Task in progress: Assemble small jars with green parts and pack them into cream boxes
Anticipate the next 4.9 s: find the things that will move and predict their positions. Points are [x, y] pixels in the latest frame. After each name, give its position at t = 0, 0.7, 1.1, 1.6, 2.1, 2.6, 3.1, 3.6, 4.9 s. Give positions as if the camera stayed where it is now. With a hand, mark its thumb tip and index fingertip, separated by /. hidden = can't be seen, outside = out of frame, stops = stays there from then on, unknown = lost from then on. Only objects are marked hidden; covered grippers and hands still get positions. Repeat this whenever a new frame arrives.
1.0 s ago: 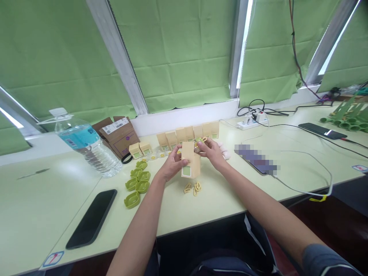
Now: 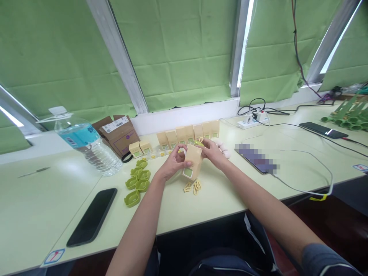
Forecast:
cream box with green label: [192, 163] [192, 158] [192, 157] [192, 156] [193, 156] [193, 155] stops
left hand: [192, 165]/[186, 151] [194, 159]/[186, 147] [194, 159]/[187, 147] [195, 159]/[188, 147] [195, 159]/[190, 148] [193, 156]/[191, 145] [190, 152]/[192, 150] [190, 151]/[187, 144] [189, 149]/[188, 147]

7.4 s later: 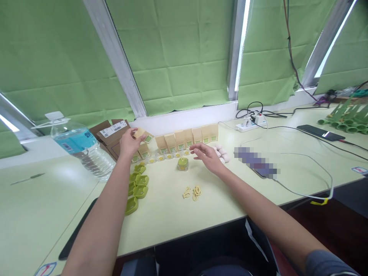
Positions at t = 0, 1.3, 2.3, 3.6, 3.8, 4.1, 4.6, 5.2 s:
cream box with green label: [144, 136] hidden hidden [152, 151] stops
cream box with green label: [162, 145] [163, 145] [170, 134] [193, 149] [192, 151] [187, 154] [181, 153] [174, 151]
left hand: [146, 136]/[138, 129] [160, 140]/[159, 137] [159, 126]/[156, 121] [190, 158]/[189, 152] [189, 157]/[186, 149] [189, 156]/[185, 145] [188, 156]/[180, 141] [178, 152]/[174, 140]
right hand: [195, 150]/[191, 149] [193, 152]/[189, 151] [193, 154]/[191, 145] [190, 156]/[196, 139] [190, 157]/[195, 139] [192, 156]/[192, 140] [195, 156]/[190, 142] [187, 172]/[182, 158]

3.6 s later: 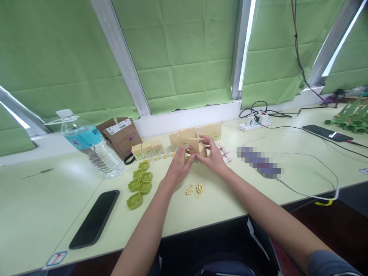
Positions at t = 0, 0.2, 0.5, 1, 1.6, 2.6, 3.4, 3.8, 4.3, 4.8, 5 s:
cream box with green label: [197, 147] [195, 149] [191, 152] [185, 151] [178, 148] [180, 148] [181, 149] [181, 149] [184, 152] stops
small jar with green lid: [187, 160] [187, 160] [187, 160] [187, 161] [187, 161] [189, 161] [194, 160] [198, 148] [195, 152] [196, 148] [196, 147]
left hand: [193, 155]/[192, 150] [192, 155]/[190, 147] [192, 154]/[188, 143] [191, 154]/[183, 139] [181, 150]/[177, 138] [182, 151]/[178, 142] [183, 153]/[181, 144] [183, 154]/[181, 145] [188, 156]/[187, 147] [192, 156]/[188, 148] [191, 156]/[187, 148]
right hand: [194, 154]/[199, 137] [194, 155]/[198, 137] [195, 154]/[195, 139] [198, 154]/[194, 140] [190, 169]/[185, 156] [190, 169]/[186, 157] [196, 166]/[190, 154] [194, 153]/[193, 143] [196, 155]/[191, 146] [196, 152]/[193, 143] [196, 150]/[195, 142]

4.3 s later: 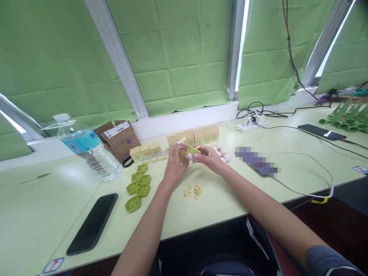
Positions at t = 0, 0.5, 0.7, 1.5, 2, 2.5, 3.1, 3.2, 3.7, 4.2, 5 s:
cream box with green label: [182, 153] [184, 154] [185, 154] [188, 157] [189, 157] stops
left hand: [186, 158]/[185, 149] [190, 158]/[186, 150] [190, 158]/[185, 150] [192, 160]/[188, 154] [194, 161]/[190, 155] [196, 162]/[192, 155] [196, 162]/[192, 155] [195, 162]/[192, 155] [195, 163]/[193, 154] [194, 161]/[189, 145] [191, 158]/[185, 148]
right hand: [194, 157]/[189, 148] [194, 153]/[191, 145] [194, 152]/[193, 143] [192, 154]/[195, 141] [191, 154]/[194, 142] [192, 153]/[195, 142] [192, 153]/[195, 146] [192, 152]/[194, 147] [193, 153]/[193, 153] [196, 150]/[194, 147] [196, 150]/[191, 149]

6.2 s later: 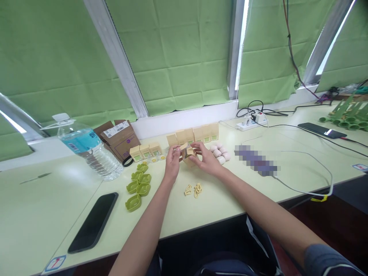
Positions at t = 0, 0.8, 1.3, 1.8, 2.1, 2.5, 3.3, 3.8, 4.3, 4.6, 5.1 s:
cream box with green label: [187, 154] [189, 157] [191, 157] [192, 157] [192, 157] [193, 157] [195, 157] [200, 158] [199, 160] [182, 156] [157, 140]
left hand: [180, 147]/[182, 149] [184, 150]/[184, 150] [187, 152]/[186, 151] [188, 153]/[187, 151] [188, 155]/[186, 153] [189, 155]/[187, 156] [189, 154]/[191, 152] [195, 162]/[195, 146] [196, 162]/[195, 151] [184, 152]/[182, 146] [160, 138]/[155, 133]
right hand: [190, 157]/[190, 146] [191, 155]/[186, 154] [192, 153]/[190, 149] [192, 153]/[191, 145] [192, 154]/[188, 147] [193, 153]/[190, 150] [195, 149]/[192, 147] [199, 144]/[195, 143] [200, 142]/[193, 151] [198, 144]/[193, 152] [198, 147]/[193, 153]

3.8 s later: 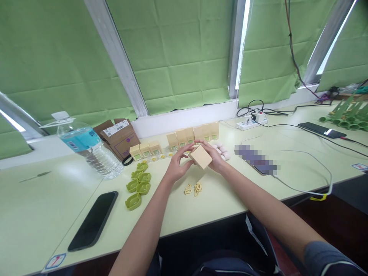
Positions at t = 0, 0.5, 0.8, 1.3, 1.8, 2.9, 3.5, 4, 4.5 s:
cream box with green label: [201, 157] [199, 159] [183, 155] [157, 139] [162, 137] [163, 144] [164, 144] stops
left hand: [195, 161]/[195, 145] [196, 161]/[195, 150] [184, 151]/[182, 145] [160, 137]/[155, 132] [165, 136]/[160, 128] [164, 142]/[165, 135] [165, 146]/[165, 139] [191, 153]/[192, 154] [187, 172]/[188, 176]
right hand: [199, 143]/[195, 142] [201, 141]/[193, 150] [198, 144]/[193, 151] [198, 146]/[193, 152] [198, 145]/[194, 152] [197, 145]/[193, 152] [189, 167]/[188, 169] [191, 176]/[189, 178] [191, 171]/[191, 175]

